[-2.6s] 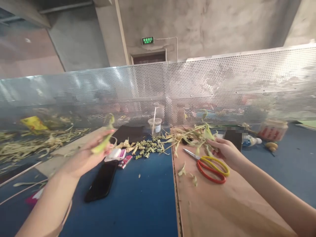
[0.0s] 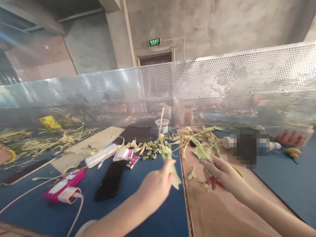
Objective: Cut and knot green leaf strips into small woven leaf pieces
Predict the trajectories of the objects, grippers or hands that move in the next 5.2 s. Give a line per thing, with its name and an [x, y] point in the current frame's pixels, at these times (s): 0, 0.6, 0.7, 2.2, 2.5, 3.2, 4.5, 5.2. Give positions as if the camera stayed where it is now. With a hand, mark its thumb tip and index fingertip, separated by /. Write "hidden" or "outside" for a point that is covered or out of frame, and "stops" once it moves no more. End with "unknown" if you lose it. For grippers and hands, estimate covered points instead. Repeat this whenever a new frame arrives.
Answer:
pale green leaf strip: [169, 161] [178, 159] [176, 158] hidden [179, 160] [114, 147] [128, 143] [176, 150]
pale green leaf strip: [203, 153] [193, 162] [192, 161] hidden hidden hidden [136, 156] [196, 155]
left hand: [169, 171]/[173, 161] [189, 169]/[191, 168] [189, 167]/[191, 169] unknown
right hand: [203, 162]/[207, 172] [194, 170]/[198, 179] [192, 171]/[196, 180] [122, 168]/[131, 171] unknown

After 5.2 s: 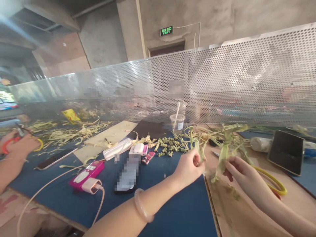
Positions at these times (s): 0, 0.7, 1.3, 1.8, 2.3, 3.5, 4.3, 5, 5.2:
red and yellow handled scissors: [263, 176] [263, 176] [263, 176] [263, 176] [263, 176] [263, 176] [243, 173] [248, 146] [246, 151]
pale green leaf strip: [198, 149] [207, 152] [212, 154] [210, 152] [212, 158] [213, 164] [200, 153] [195, 144] [193, 145]
pale green leaf strip: [223, 157] [220, 158] [214, 156] [212, 154] [214, 160] [215, 167] [202, 156] [196, 147] [194, 148]
left hand: [204, 166]/[200, 165] [208, 166]/[205, 156] [211, 161]/[211, 159] [211, 164]/[204, 156] [211, 161]/[211, 161] [210, 167]/[212, 153] [202, 154]/[198, 142] [196, 148]/[192, 133] [194, 147]/[190, 134]
right hand: [224, 163]/[226, 170] [220, 164]/[224, 168] [220, 168]/[223, 172] [219, 167]/[218, 163] [218, 174]/[219, 168] [215, 172]/[220, 175] [251, 177]/[251, 174] [246, 149]/[253, 141] [254, 159]/[245, 148]

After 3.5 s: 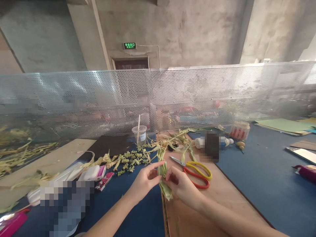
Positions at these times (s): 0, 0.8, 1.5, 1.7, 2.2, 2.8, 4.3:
red and yellow handled scissors: [194, 172] [190, 172] [189, 149] [189, 154] [189, 153] [179, 180] [169, 182]
pale green leaf strip: [163, 172] [154, 165] [148, 158] [147, 159] [152, 165] [139, 152] [156, 173]
pale green leaf strip: [165, 175] [156, 167] [149, 160] [148, 161] [153, 167] [141, 153] [157, 175]
left hand: [161, 177]/[164, 163] [154, 166]/[153, 154] [148, 162]/[146, 147] [147, 160]/[145, 148] [153, 166]/[152, 152] [143, 156]/[137, 145] [153, 172]/[157, 165]
right hand: [164, 180]/[169, 182] [195, 174]/[195, 171] [187, 153]/[192, 145] [194, 159]/[188, 151] [192, 159]/[186, 148] [174, 183]/[180, 184] [162, 193]/[169, 179]

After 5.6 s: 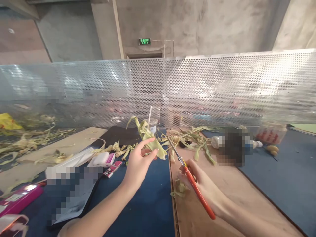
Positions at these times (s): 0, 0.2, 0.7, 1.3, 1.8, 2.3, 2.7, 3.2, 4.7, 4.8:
red and yellow handled scissors: [192, 179] [188, 185] stops
pale green leaf strip: [151, 140] [142, 136] [147, 139] [147, 137] [145, 136] [151, 139] [148, 137] [149, 139] stops
pale green leaf strip: [152, 141] [144, 138] [149, 140] [149, 138] [147, 137] [152, 141] [150, 138] [151, 140] stops
left hand: [157, 150]/[154, 139] [151, 145]/[145, 135] [157, 149]/[151, 139] [153, 146]/[148, 135] [154, 145]/[149, 134] [160, 150]/[156, 137] [159, 151]/[153, 146] [159, 152]/[160, 140] [157, 155]/[161, 141] [158, 155]/[162, 142]
right hand: [179, 175]/[187, 178] [179, 179]/[187, 183] [179, 181]/[185, 182] [179, 180]/[188, 184] [179, 182]/[188, 183] [179, 182]/[189, 183] [179, 181]/[187, 183] [179, 181]/[188, 183] [177, 184]/[188, 187] [177, 184]/[187, 186]

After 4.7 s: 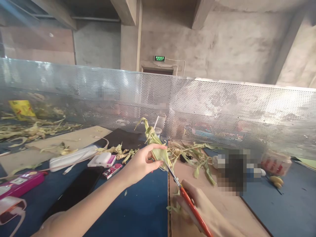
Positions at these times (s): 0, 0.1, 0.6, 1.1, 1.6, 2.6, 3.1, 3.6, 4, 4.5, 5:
red and yellow handled scissors: [188, 198] [188, 199] [187, 199] [187, 200] [187, 200] [224, 197] stops
pale green leaf strip: [157, 147] [158, 147] [159, 148] [161, 148] [161, 149] [176, 170] [178, 164] [159, 154] [132, 129] [172, 166] [177, 177]
pale green leaf strip: [159, 148] [159, 148] [160, 149] [162, 149] [162, 150] [178, 170] [181, 165] [199, 162] [236, 143] [186, 174] [182, 180]
left hand: [163, 162]/[167, 150] [163, 162]/[167, 151] [164, 164]/[168, 151] [165, 168]/[170, 153] [166, 165]/[170, 151] [176, 188]/[178, 167] [179, 179]/[176, 197] [155, 155]/[149, 164] [137, 141]/[137, 144] [175, 179]/[178, 185] [178, 190]/[184, 192]
right hand: [176, 196]/[187, 201] [176, 196]/[186, 200] [177, 197]/[186, 201] [177, 196]/[186, 203] [177, 196]/[186, 202] [179, 184]/[180, 193] [180, 181]/[180, 194] [203, 161]/[202, 168] [225, 149]/[227, 155] [182, 181]/[181, 189] [178, 187]/[180, 193]

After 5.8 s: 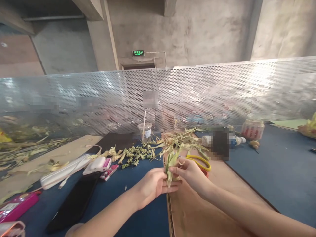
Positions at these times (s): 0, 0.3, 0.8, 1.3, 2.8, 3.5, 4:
left hand: [170, 178]/[177, 174] [171, 177]/[178, 173] [171, 182]/[179, 174] [174, 181]/[180, 174] [170, 176]/[178, 174] [172, 182]/[181, 176] [176, 184]/[182, 178]
right hand: [170, 168]/[173, 172] [169, 169]/[173, 173] [169, 170]/[173, 173] [169, 171]/[174, 171] [171, 172]/[171, 172] [170, 175]/[174, 176] [171, 165]/[174, 164]

